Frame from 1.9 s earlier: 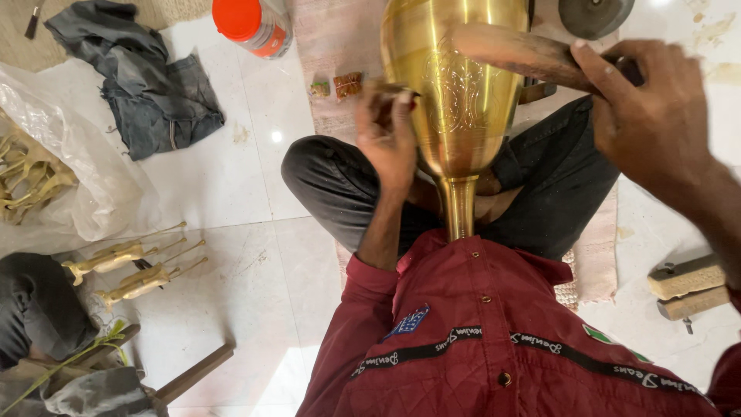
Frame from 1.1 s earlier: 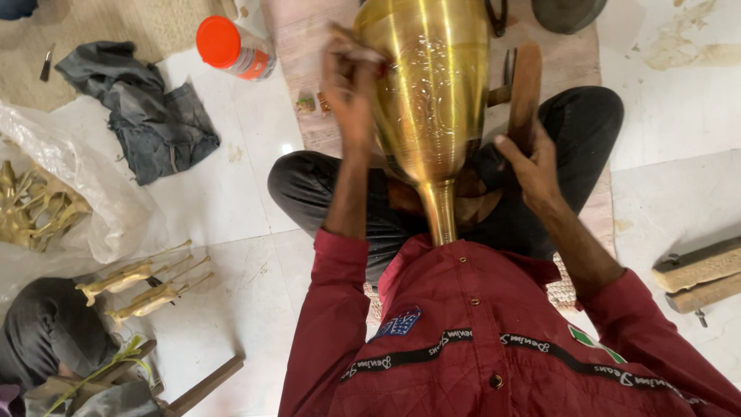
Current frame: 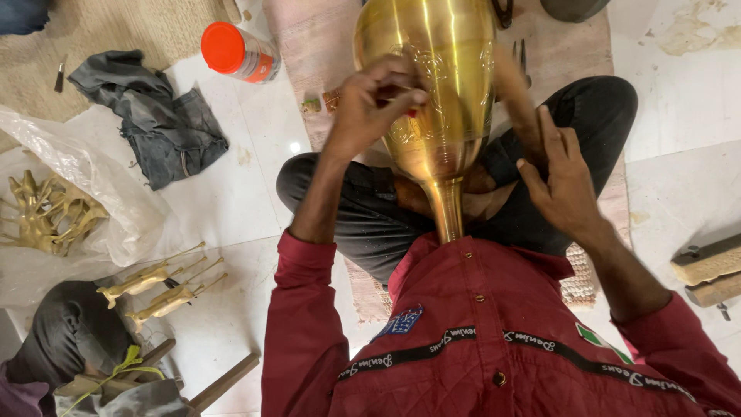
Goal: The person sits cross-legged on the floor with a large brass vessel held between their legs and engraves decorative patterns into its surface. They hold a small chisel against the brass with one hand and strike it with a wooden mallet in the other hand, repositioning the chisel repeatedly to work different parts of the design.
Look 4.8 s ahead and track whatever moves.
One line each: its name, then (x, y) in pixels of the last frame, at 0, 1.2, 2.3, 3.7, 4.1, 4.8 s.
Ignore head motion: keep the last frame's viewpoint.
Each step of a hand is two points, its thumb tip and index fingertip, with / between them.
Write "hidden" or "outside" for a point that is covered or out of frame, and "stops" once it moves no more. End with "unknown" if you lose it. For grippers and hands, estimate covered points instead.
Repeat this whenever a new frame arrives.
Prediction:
small metal chisel: (402, 88) (476, 115) (411, 106) (406, 110) (439, 91) (473, 120)
wooden stick mallet: (523, 116) (554, 127) (443, 61) (433, 69) (514, 51) (540, 142)
left hand: (416, 90)/(417, 81) (450, 109)/(486, 101) (424, 115)/(406, 95) (424, 115)/(406, 101) (441, 107)/(443, 76) (449, 111)/(490, 108)
right hand: (524, 165)/(546, 113) (561, 156)/(581, 118) (509, 70)/(465, 44) (495, 81)/(456, 57) (578, 82)/(550, 50) (557, 178)/(578, 146)

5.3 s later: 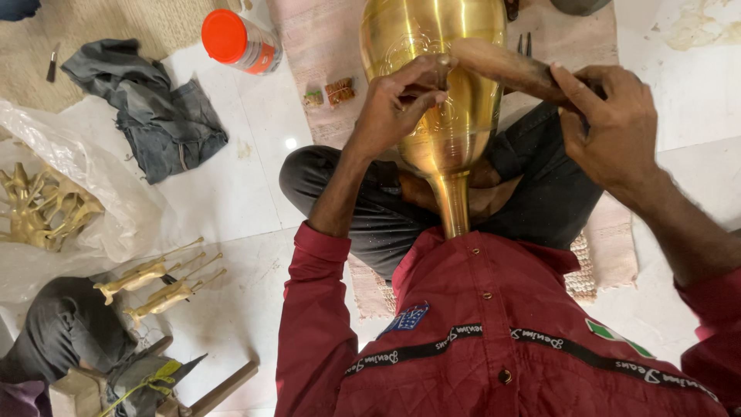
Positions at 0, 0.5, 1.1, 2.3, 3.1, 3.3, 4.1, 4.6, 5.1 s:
small metal chisel: (442, 80) (461, 80) (445, 69) (418, 89) (411, 115) (405, 107) (418, 89) (411, 106) (432, 79)
wooden stick mallet: (530, 76) (548, 50) (548, 21) (455, 25) (467, 53) (455, 39) (440, 40) (463, 48) (550, 12)
left hand: (443, 96)/(449, 60) (448, 93)/(470, 57) (446, 90)/(448, 51) (431, 102)/(411, 71) (426, 113)/(396, 101) (421, 109)/(391, 98) (431, 99)/(405, 77) (429, 104)/(400, 91) (442, 94)/(432, 61)
right hand: (560, 113)/(557, 78) (585, 94)/(581, 55) (593, 61)/(573, 19) (521, 36)/(477, 8) (465, 83)/(433, 56) (479, 52)/(449, 31) (503, 50)/(437, 20) (495, 53)/(451, 32) (603, 44)/(578, 6)

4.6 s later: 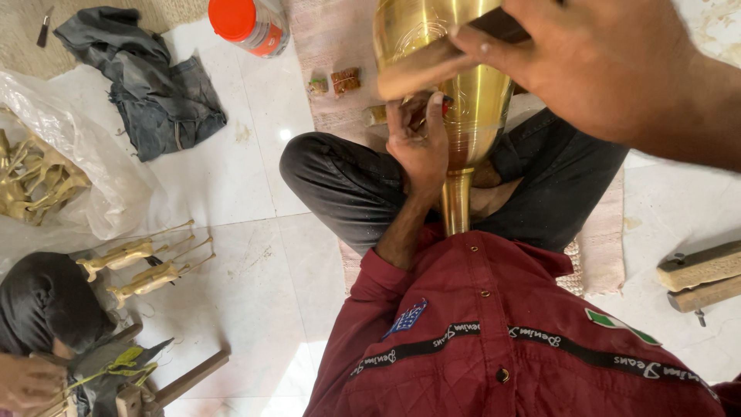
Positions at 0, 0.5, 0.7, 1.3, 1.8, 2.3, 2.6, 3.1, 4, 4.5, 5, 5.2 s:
small metal chisel: (417, 101) (441, 75) (436, 78) (445, 73) (477, 77) (468, 83) (456, 81) (459, 79) (422, 103) (422, 137) (416, 125) (421, 110)
wooden stick mallet: (480, 42) (567, 15) (556, 46) (544, 19) (571, 90) (540, 134) (549, 88) (576, 36) (457, 52) (489, 73) (520, 62) (519, 46)
left hand: (435, 100)/(407, 84) (449, 91)/(442, 56) (444, 91)/(432, 58) (447, 88)/(445, 60) (460, 87)/(491, 51) (460, 96)/(481, 60) (450, 101)/(455, 61) (452, 98)/(462, 59) (434, 110)/(418, 92) (438, 125)/(416, 111) (432, 124)/(415, 115) (433, 113)/(415, 99)
right hand: (512, 49)/(471, 24) (615, 51)/(595, 11) (612, 58)/(591, 33) (607, 58)/(572, 20) (604, 137)/(608, 100) (549, 173)/(556, 132) (601, 120)/(586, 86) (606, 75)/(576, 36) (523, 58)/(480, 32) (486, 102)/(445, 80) (513, 95)/(482, 62) (544, 59)/(504, 34)

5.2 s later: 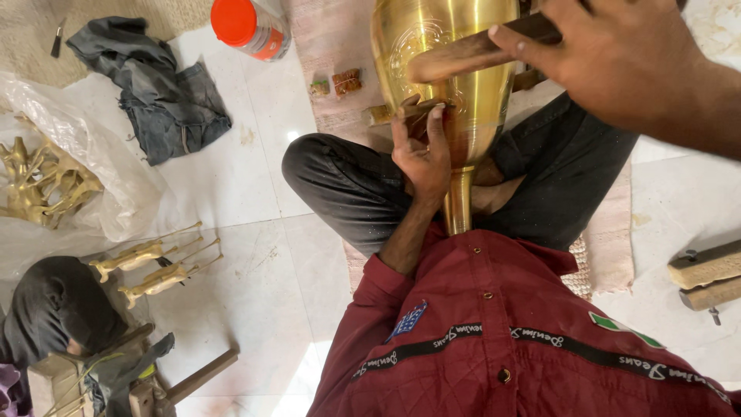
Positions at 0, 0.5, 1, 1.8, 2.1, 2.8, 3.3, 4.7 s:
small metal chisel: (421, 109) (419, 111) (424, 101) (474, 77) (466, 75) (494, 87) (500, 97) (502, 90)
wooden stick mallet: (515, 42) (448, 51) (469, 53) (586, 56) (562, 56) (576, 115) (532, 145) (579, 131)
left hand: (434, 111)/(415, 98) (435, 112)/(420, 102) (441, 104)/(433, 95) (458, 96)/(483, 60) (462, 93)/(472, 57) (475, 91)/(508, 70) (480, 95)/(511, 91) (481, 91)/(504, 87)
right hand: (542, 54)/(501, 31) (512, 57)/(459, 35) (519, 56)/(492, 27) (608, 97)/(604, 56) (614, 95)/(608, 55) (579, 159)/(597, 115) (538, 183)/(549, 141) (572, 161)/(599, 125)

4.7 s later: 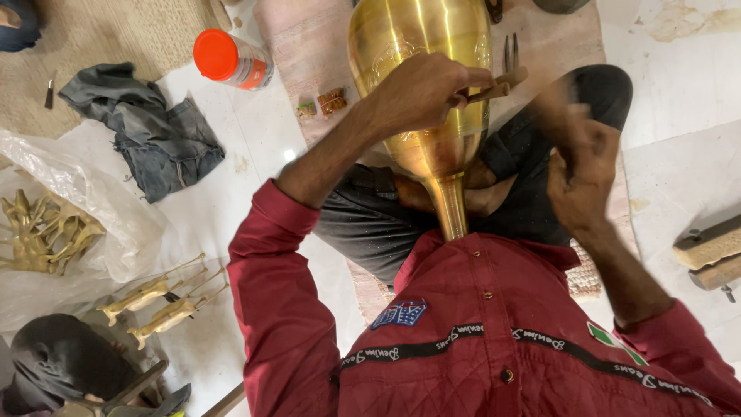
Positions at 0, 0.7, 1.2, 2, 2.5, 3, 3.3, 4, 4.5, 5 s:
small metal chisel: (484, 94) (420, 88) (420, 90) (436, 74) (463, 86) (454, 97) (459, 99) (430, 90) (423, 89) (414, 91)
wooden stick mallet: (565, 125) (512, 72) (480, 36) (546, 23) (544, 82) (530, 128) (531, 121) (496, 52) (485, 46) (515, 45)
left hand: (464, 97)/(486, 91) (428, 99)/(411, 66) (426, 98)/(409, 67) (432, 94)/(432, 53) (448, 96)/(476, 63) (442, 108)/(470, 77) (446, 109)/(474, 82) (426, 106)/(430, 68) (424, 108)/(419, 71) (419, 106)/(409, 71)
right hand: (563, 154)/(584, 117) (563, 96)/(542, 59) (574, 46)/(529, 19) (584, 59)/(548, 24) (578, 116)/(586, 73) (543, 165)/(548, 123) (563, 155)/(556, 115) (567, 62)/(533, 33) (543, 60)/(509, 18) (555, 80)/(536, 41)

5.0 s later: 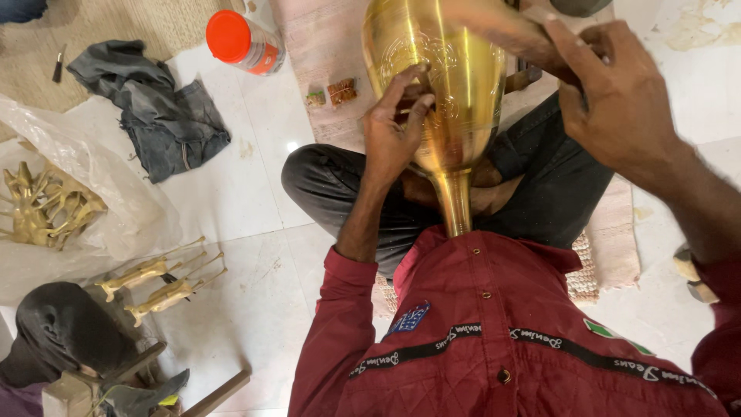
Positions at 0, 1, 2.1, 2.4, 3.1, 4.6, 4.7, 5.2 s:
small metal chisel: (425, 85) (470, 93) (474, 134) (479, 144) (416, 44) (449, 41) (449, 38) (439, 41)
wooden stick mallet: (530, 44) (535, 89) (526, 148) (556, 185) (544, 94) outside outside outside
left hand: (429, 101)/(421, 64) (453, 104)/(480, 73) (465, 132)/(488, 130) (457, 134)/(478, 137) (420, 61)/(418, 27) (442, 59)/(462, 18) (443, 58)/(458, 14) (441, 64)/(436, 17)
right hand: (568, 82)/(552, 41) (570, 131)/(576, 77) (532, 161)/(558, 144) (532, 172)/(556, 159) (541, 142)/(559, 91) (583, 17)/outside (573, 16)/outside (558, 14)/outside

